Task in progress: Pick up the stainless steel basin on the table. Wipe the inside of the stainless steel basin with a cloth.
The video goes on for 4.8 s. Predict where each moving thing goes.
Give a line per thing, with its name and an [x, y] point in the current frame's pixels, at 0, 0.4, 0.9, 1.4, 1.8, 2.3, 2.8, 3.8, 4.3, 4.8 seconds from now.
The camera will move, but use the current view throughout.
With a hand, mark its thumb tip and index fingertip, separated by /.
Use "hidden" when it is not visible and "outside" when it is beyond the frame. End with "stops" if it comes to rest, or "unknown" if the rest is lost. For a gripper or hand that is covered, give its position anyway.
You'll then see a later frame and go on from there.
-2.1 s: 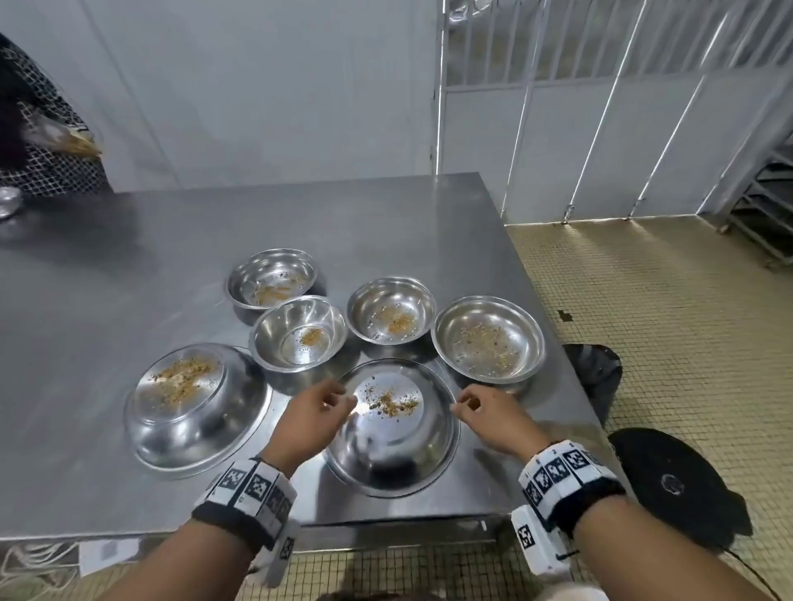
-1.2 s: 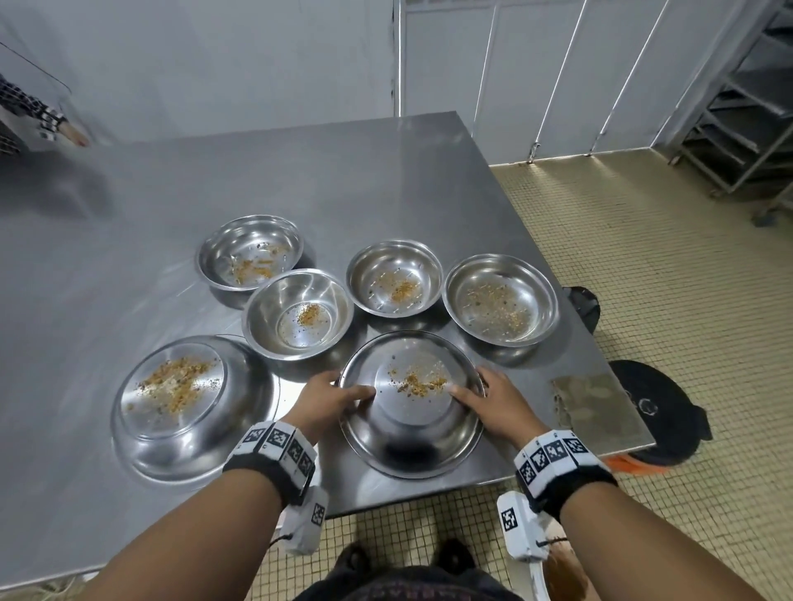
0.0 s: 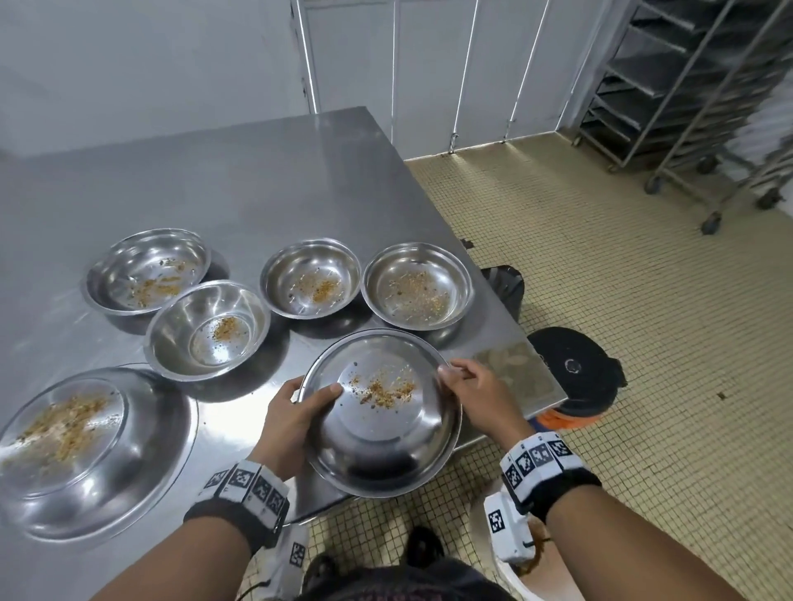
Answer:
stainless steel basin: [380, 413] [388, 413] [405, 418] [412, 418] [409, 419] [408, 425] [437, 445] [610, 569] [616, 557] [585, 525]
grey-brown cloth: [520, 377] [499, 366] [500, 362] [500, 367] [494, 368] [501, 379] [537, 390] [705, 543] [744, 577] [712, 598]
left hand: [342, 389]/[328, 380] [348, 391]/[335, 382] [365, 393]/[347, 383] [373, 395]/[349, 383] [368, 397]/[345, 385] [366, 404]/[344, 391] [406, 415]/[378, 393] [588, 528]/[545, 483] [611, 525]/[558, 492] [583, 498]/[545, 471]
right hand: [440, 365]/[447, 363] [487, 378]/[498, 356] [501, 373]/[494, 363] [507, 365]/[509, 372] [501, 366]/[492, 344] [504, 350]/[504, 351] [554, 359]/[554, 379] [702, 528]/[677, 531] [746, 563]/[725, 586] [713, 569]/[692, 577]

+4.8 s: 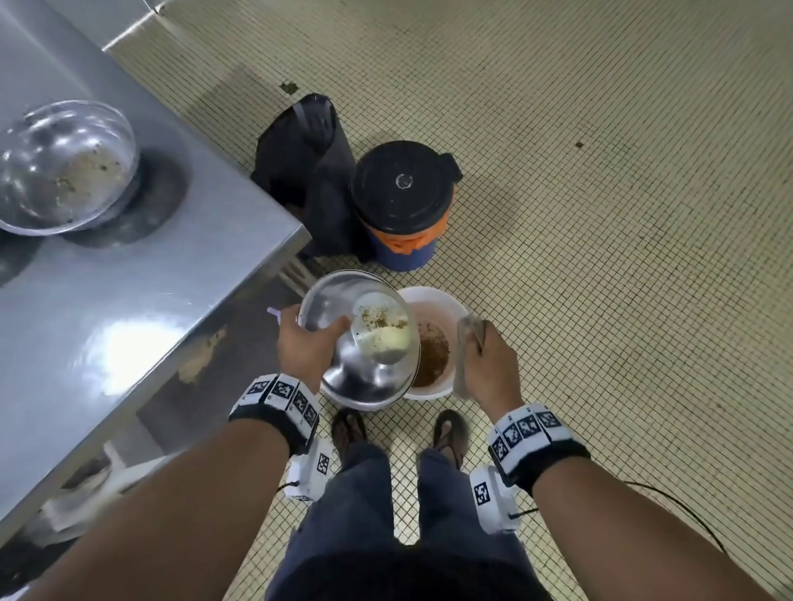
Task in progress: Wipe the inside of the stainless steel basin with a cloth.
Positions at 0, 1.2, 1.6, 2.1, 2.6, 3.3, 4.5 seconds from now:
stainless steel basin: [361, 340] [367, 323] [368, 330] [371, 334] [368, 335] [369, 326] [366, 329]
grey-brown cloth: [468, 346] [400, 299] [408, 304] [407, 296] [406, 299] [422, 309] [443, 302]
left hand: [348, 317]/[313, 309] [366, 294]/[332, 284] [364, 302]/[330, 290] [368, 307]/[334, 290] [360, 314]/[330, 293] [359, 304]/[326, 286] [346, 301]/[318, 286]
right hand: [466, 321]/[462, 335] [398, 292]/[404, 298] [408, 285]/[412, 295] [408, 285]/[413, 294] [407, 290]/[413, 295] [414, 301]/[425, 311] [440, 296]/[446, 303]

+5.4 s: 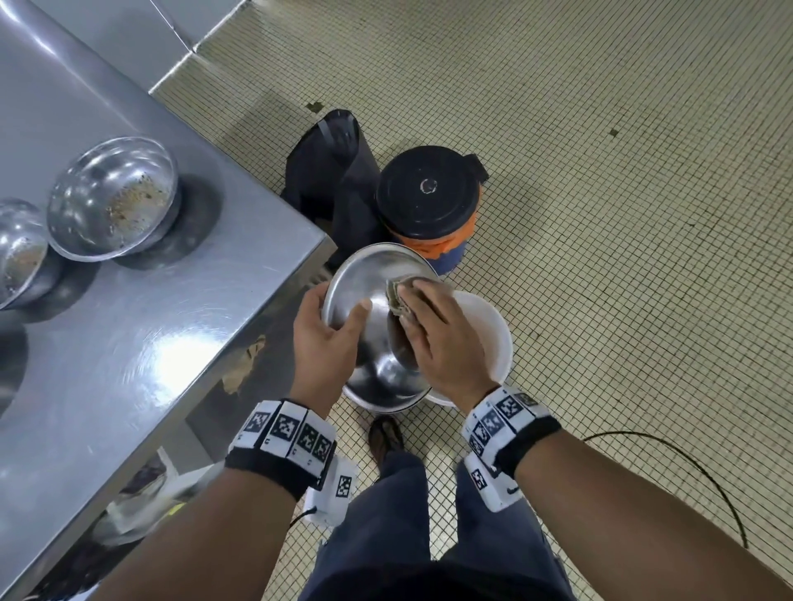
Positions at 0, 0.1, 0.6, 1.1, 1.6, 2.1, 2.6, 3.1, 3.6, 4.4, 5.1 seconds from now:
stainless steel basin: [383, 327] [388, 330] [386, 315] [393, 306] [398, 306] [404, 305] [388, 267] [390, 297] [371, 309] [369, 315] [362, 300]
grey-brown cloth: [400, 295] [412, 285] [408, 275] [444, 273] [409, 235] [390, 261] [389, 257] [460, 185] [378, 202] [431, 250] [408, 220]
left hand: [361, 301]/[341, 286] [365, 304]/[345, 288] [364, 284]/[342, 274] [368, 273]/[345, 263] [379, 273]/[357, 261] [373, 264]/[370, 265] [327, 219]/[329, 219] [338, 229]/[332, 225] [309, 234]/[306, 247] [296, 214]/[294, 242] [284, 189]/[288, 223]
right hand: [408, 313]/[404, 286] [419, 300]/[419, 269] [412, 295]/[417, 258] [447, 287]/[454, 260] [420, 237]/[414, 223] [400, 268]/[394, 240] [388, 303]/[373, 259] [481, 161]/[465, 183] [414, 214]/[388, 215] [386, 203]/[403, 202] [362, 180]/[421, 198]

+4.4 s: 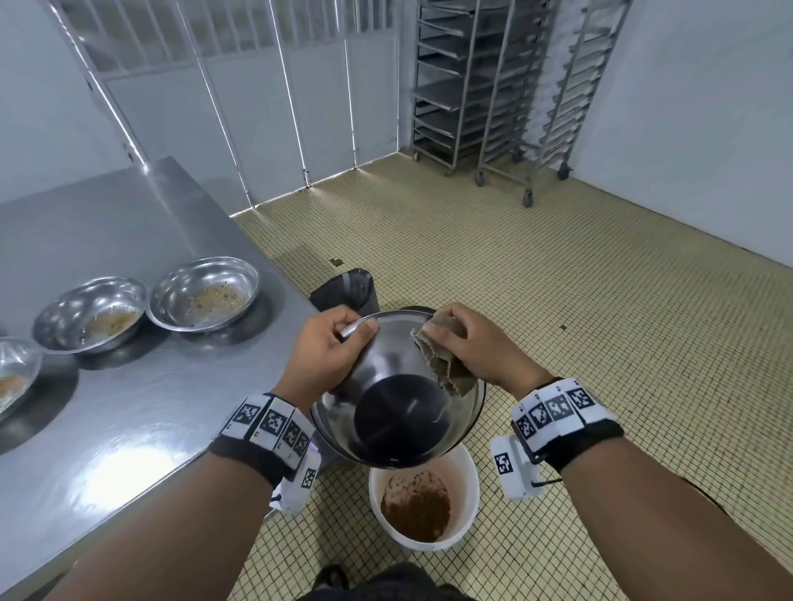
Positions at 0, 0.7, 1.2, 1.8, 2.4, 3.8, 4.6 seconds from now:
stainless steel basin: [399, 389] [398, 377] [396, 381] [393, 367] [401, 375] [392, 350] [397, 362]
grey-brown cloth: [444, 354] [435, 335] [425, 335] [448, 330] [421, 323] [459, 326] [450, 324]
left hand: [372, 321]/[364, 336] [371, 306]/[365, 325] [381, 308]/[374, 323] [368, 293]/[364, 311] [396, 307]/[389, 321] [368, 277]/[366, 293] [381, 290]/[381, 304]
right hand: [425, 324]/[431, 327] [418, 309]/[441, 326] [421, 315]/[413, 317] [445, 308]/[433, 311] [418, 308]/[412, 310] [460, 301]/[450, 309] [447, 303]/[438, 308]

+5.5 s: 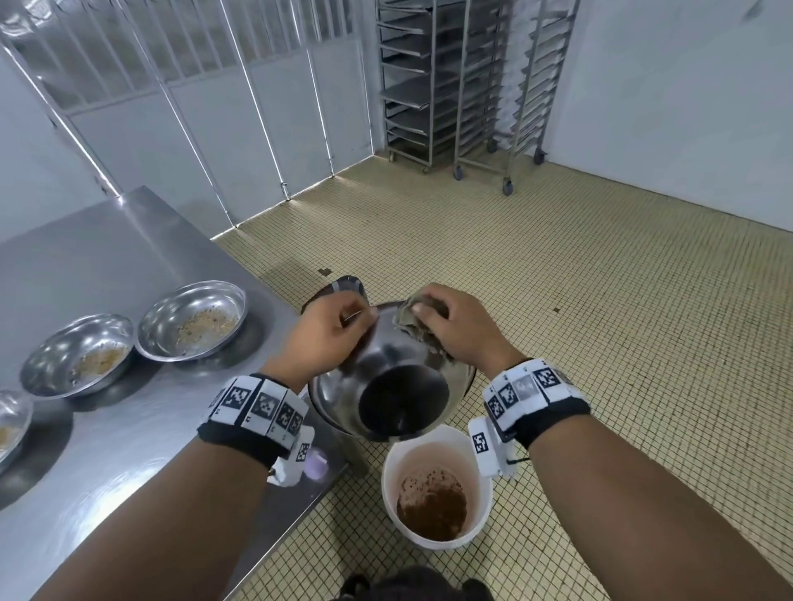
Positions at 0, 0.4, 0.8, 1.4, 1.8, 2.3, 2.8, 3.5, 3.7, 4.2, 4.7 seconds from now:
stainless steel basin: [393, 372] [394, 375] [395, 363] [393, 349] [394, 361] [392, 357] [392, 357] [390, 345] [396, 351] [396, 345] [382, 337]
grey-brown cloth: [418, 316] [418, 317] [428, 312] [443, 302] [410, 303] [398, 295] [411, 303] [446, 307] [422, 298] [423, 292] [422, 287]
left hand: [373, 306]/[369, 317] [379, 305]/[376, 315] [367, 293]/[366, 311] [360, 280]/[361, 297] [375, 288]/[372, 304] [376, 289]/[374, 304] [367, 290]/[366, 307] [362, 277]/[362, 296] [376, 280]/[370, 300] [369, 276]/[364, 296] [351, 271]/[347, 290]
right hand: [416, 304]/[411, 306] [418, 305]/[412, 310] [430, 292]/[424, 296] [441, 284]/[430, 291] [410, 291]/[405, 294] [399, 287]/[396, 289] [411, 289]/[406, 292] [448, 288]/[435, 294] [426, 283]/[422, 288] [427, 275]/[422, 279] [425, 273]/[419, 277]

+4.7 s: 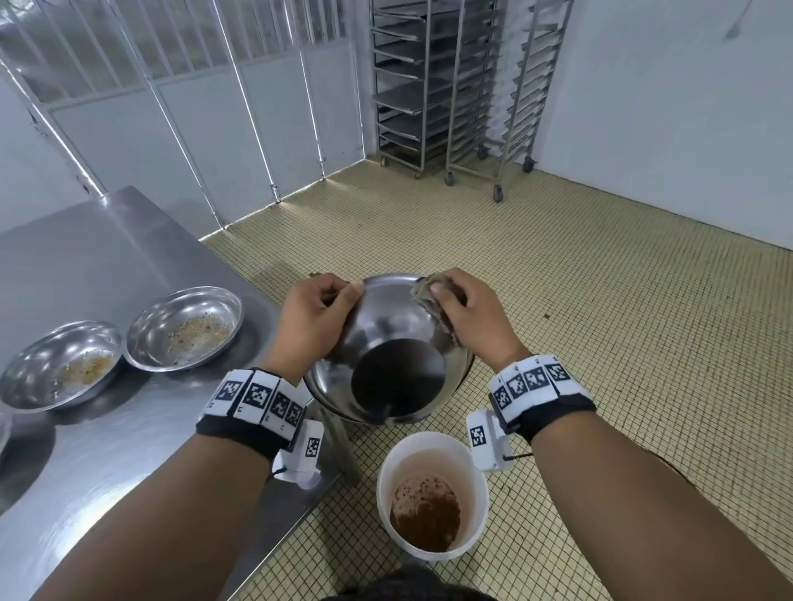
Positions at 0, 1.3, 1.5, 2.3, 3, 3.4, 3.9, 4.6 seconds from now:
stainless steel basin: [390, 349] [390, 360] [400, 359] [407, 358] stops
grey-brown cloth: [431, 299] [427, 315] [445, 319] [455, 323] [443, 321] [445, 321] [457, 316] [470, 334]
left hand: [359, 281]/[355, 301] [362, 289]/[355, 311] [368, 286]/[364, 306] [380, 287]/[377, 305] [384, 288]/[380, 303] [384, 284]/[379, 299] [372, 281]/[369, 300] [384, 283]/[378, 304]
right hand: [435, 284]/[427, 288] [434, 285]/[425, 286] [445, 286]/[438, 284] [448, 303]/[445, 305] [435, 285]/[431, 294] [438, 282]/[438, 299] [455, 278]/[450, 293] [471, 292]/[460, 310]

